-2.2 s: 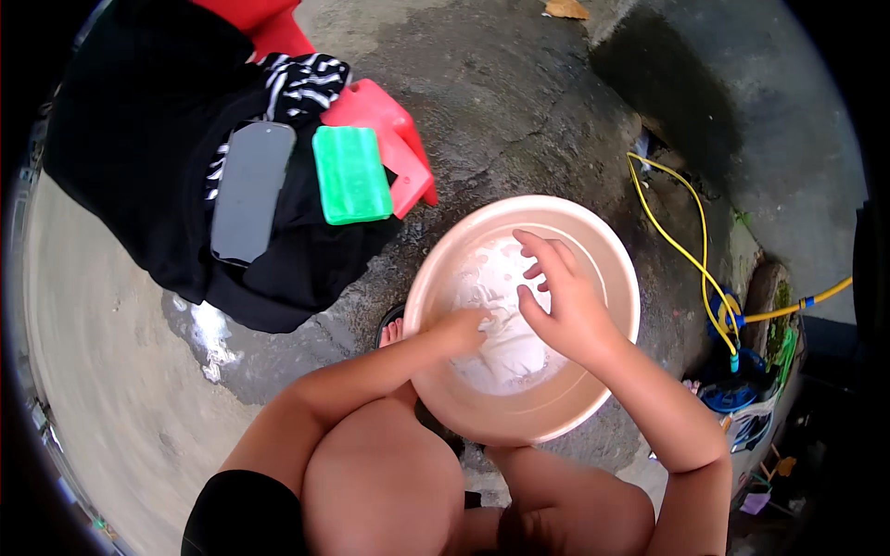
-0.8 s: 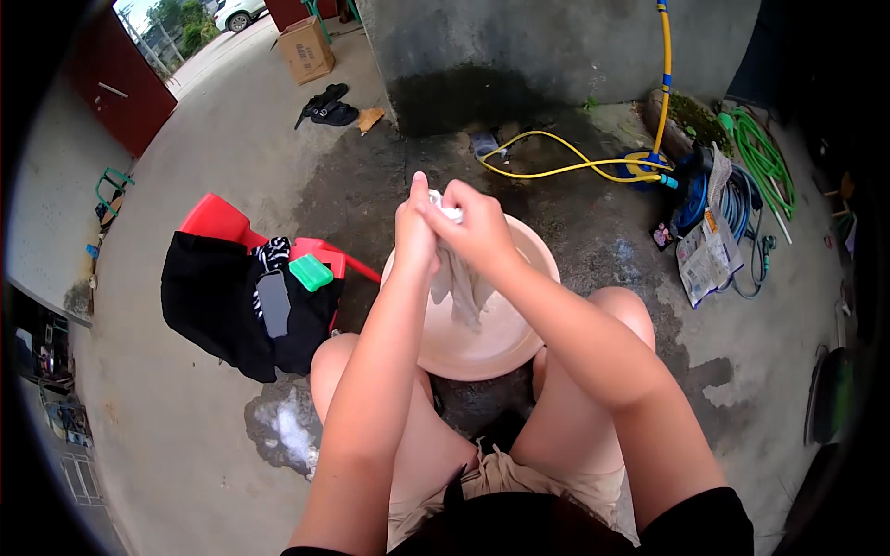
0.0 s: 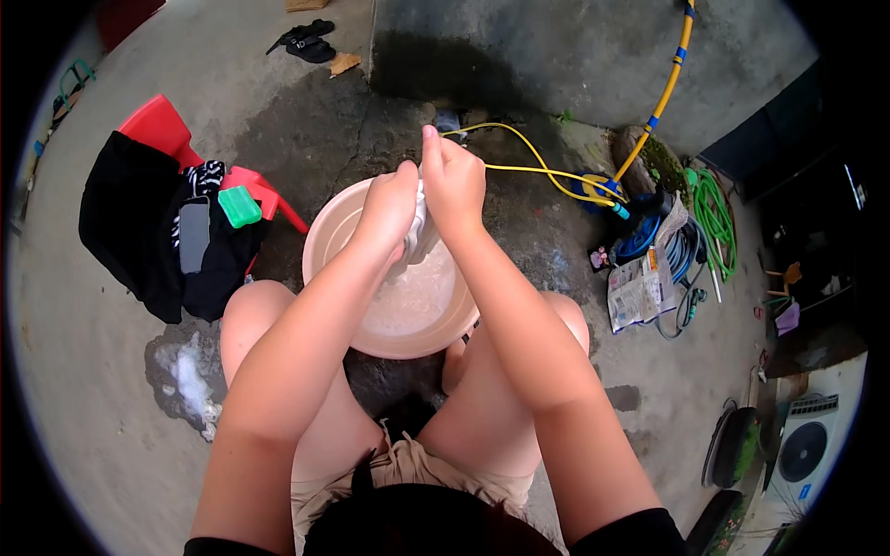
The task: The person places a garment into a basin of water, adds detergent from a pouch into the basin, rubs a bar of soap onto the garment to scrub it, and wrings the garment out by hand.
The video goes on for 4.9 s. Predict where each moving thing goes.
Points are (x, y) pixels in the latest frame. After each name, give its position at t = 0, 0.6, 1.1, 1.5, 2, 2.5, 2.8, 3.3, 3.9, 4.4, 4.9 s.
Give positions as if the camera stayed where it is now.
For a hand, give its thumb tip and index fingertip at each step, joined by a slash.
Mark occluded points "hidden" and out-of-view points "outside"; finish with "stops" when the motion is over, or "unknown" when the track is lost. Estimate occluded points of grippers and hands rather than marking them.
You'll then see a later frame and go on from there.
white garment: (419, 227) (409, 269) (414, 249) (399, 266) (401, 263) (414, 260) (415, 246) (401, 231) (387, 205) (405, 239) (407, 212)
left hand: (415, 154)/(429, 176) (404, 164)/(423, 182) (405, 162)/(428, 188) (394, 160)/(414, 181) (398, 167)/(416, 186) (406, 167)/(424, 188) (407, 168)/(425, 184) (416, 170)/(401, 181) (377, 140)/(372, 153) (384, 139)/(393, 156) (384, 129)/(400, 150)
right hand: (419, 139)/(423, 172) (407, 158)/(409, 188) (424, 151)/(421, 182) (411, 154)/(409, 188) (413, 150)/(413, 187) (419, 152)/(420, 187) (426, 139)/(426, 176) (438, 169)/(416, 189) (433, 167)/(422, 178) (401, 183)/(405, 173) (433, 164)/(417, 171)

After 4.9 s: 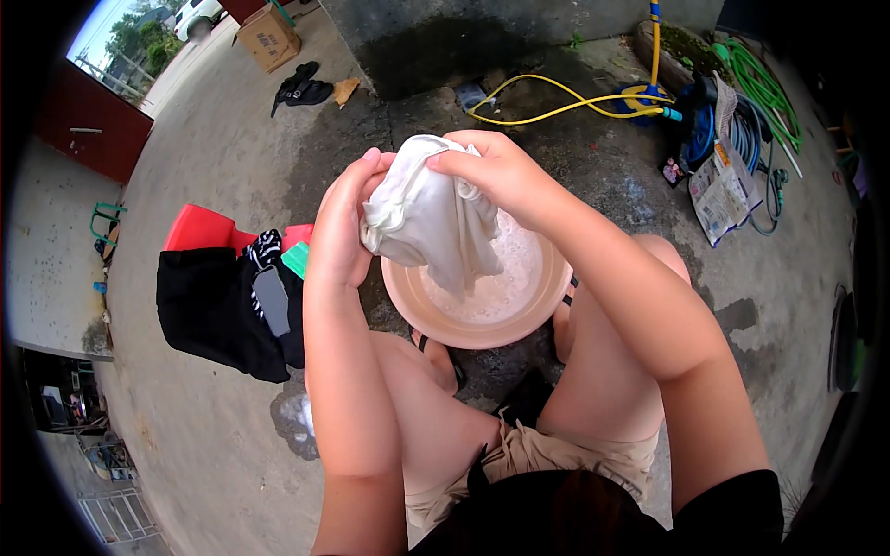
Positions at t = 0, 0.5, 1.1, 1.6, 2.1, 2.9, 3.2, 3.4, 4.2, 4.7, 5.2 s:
white garment: (432, 215) (437, 228) (445, 235) (456, 270) (461, 233) (447, 254) (443, 232) (426, 287) (431, 295) (455, 263) (455, 235)
left hand: (370, 152)/(400, 160) (405, 202)/(412, 200) (373, 143)/(412, 167) (402, 170)/(429, 167) (418, 171)/(440, 170) (397, 168)/(419, 174) (400, 162)/(418, 169) (378, 162)/(388, 183) (385, 175)/(402, 178) (396, 169)/(414, 170) (422, 162)/(445, 173)
right hand: (433, 160)/(427, 171) (429, 169)/(427, 182) (407, 188)/(425, 179) (399, 189)/(426, 197) (420, 165)/(447, 182) (394, 180)/(426, 193) (402, 160)/(427, 169) (375, 218)/(402, 219) (383, 203)/(372, 182) (405, 160)/(400, 148) (436, 133)/(432, 132)

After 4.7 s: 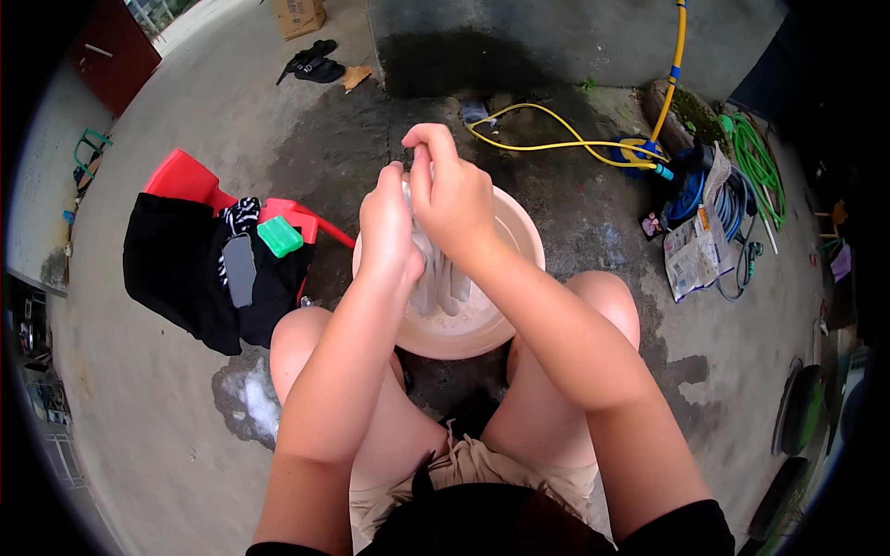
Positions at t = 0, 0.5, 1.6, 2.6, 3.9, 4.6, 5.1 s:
white garment: (437, 271) (442, 244) (419, 269) (439, 226) (446, 236) (424, 233) (430, 233)
left hand: (398, 166)/(415, 171) (427, 165)/(446, 182) (407, 152)/(424, 193) (405, 142)/(454, 164) (434, 189)/(433, 171) (391, 148)/(400, 164) (390, 145)/(394, 168)
right hand: (414, 160)/(411, 147) (446, 141)/(442, 139) (412, 160)/(427, 190) (435, 127)/(441, 165) (435, 124)/(433, 170) (403, 179)/(406, 188) (413, 177)/(415, 188)

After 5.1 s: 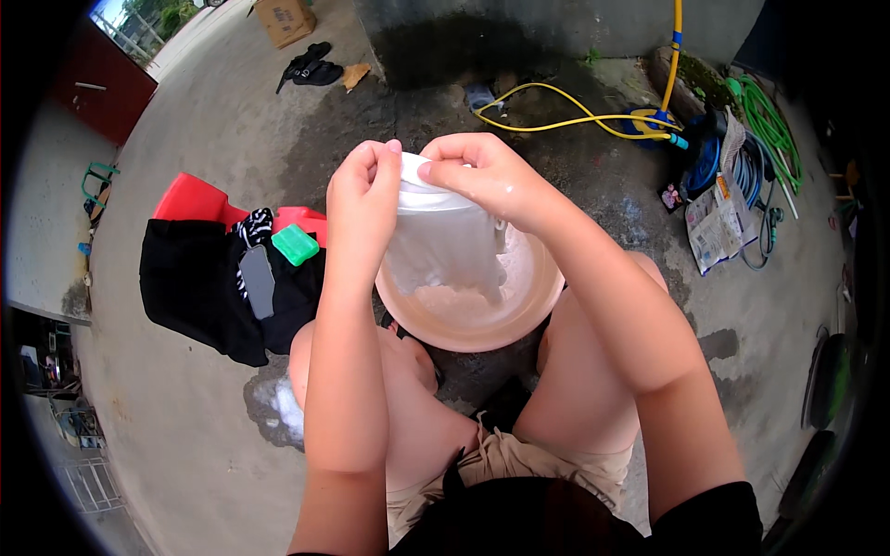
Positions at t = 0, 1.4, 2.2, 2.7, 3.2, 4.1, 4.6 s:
white garment: (441, 229) (449, 217) (449, 234) (431, 235) (437, 269) (448, 242) (436, 277)
left hand: (391, 143)/(399, 166) (389, 145)/(394, 153) (429, 159)/(429, 162) (372, 128)/(397, 160) (384, 152)/(430, 187) (400, 161)/(435, 169) (382, 164)/(413, 181)
right hand: (417, 174)/(421, 185) (471, 152)/(464, 160) (456, 182)/(450, 170) (418, 181)/(418, 188) (397, 169)/(436, 191) (400, 147)/(427, 170) (373, 184)/(403, 199)

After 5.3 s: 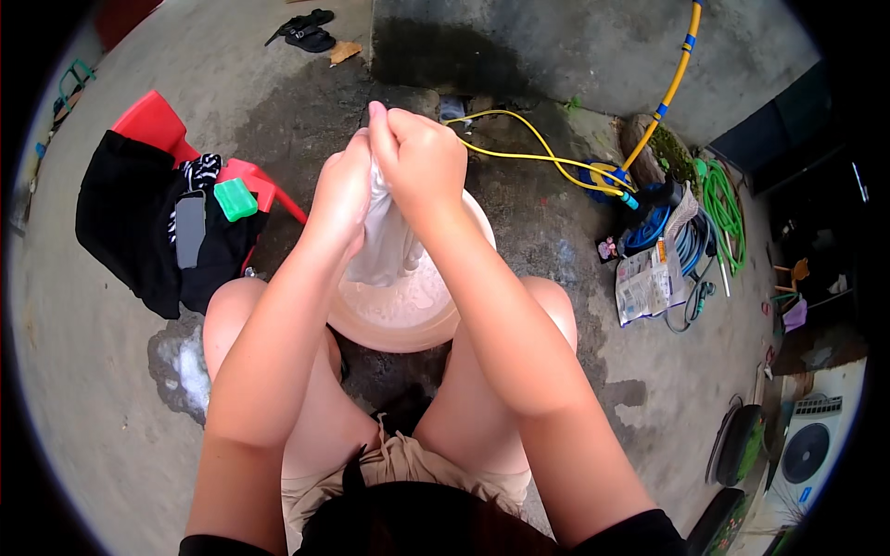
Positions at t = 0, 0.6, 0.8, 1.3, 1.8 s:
white garment: (385, 229) (368, 257) (363, 267) (367, 255) (367, 236)
left hand: (358, 129)/(379, 149) (351, 129)/(370, 143) (341, 137)/(360, 147) (341, 127)/(363, 143) (332, 133)/(353, 140)
right hand: (353, 129)/(374, 154) (336, 146)/(358, 172) (330, 163)/(356, 188) (340, 139)/(362, 168) (337, 129)/(353, 153)

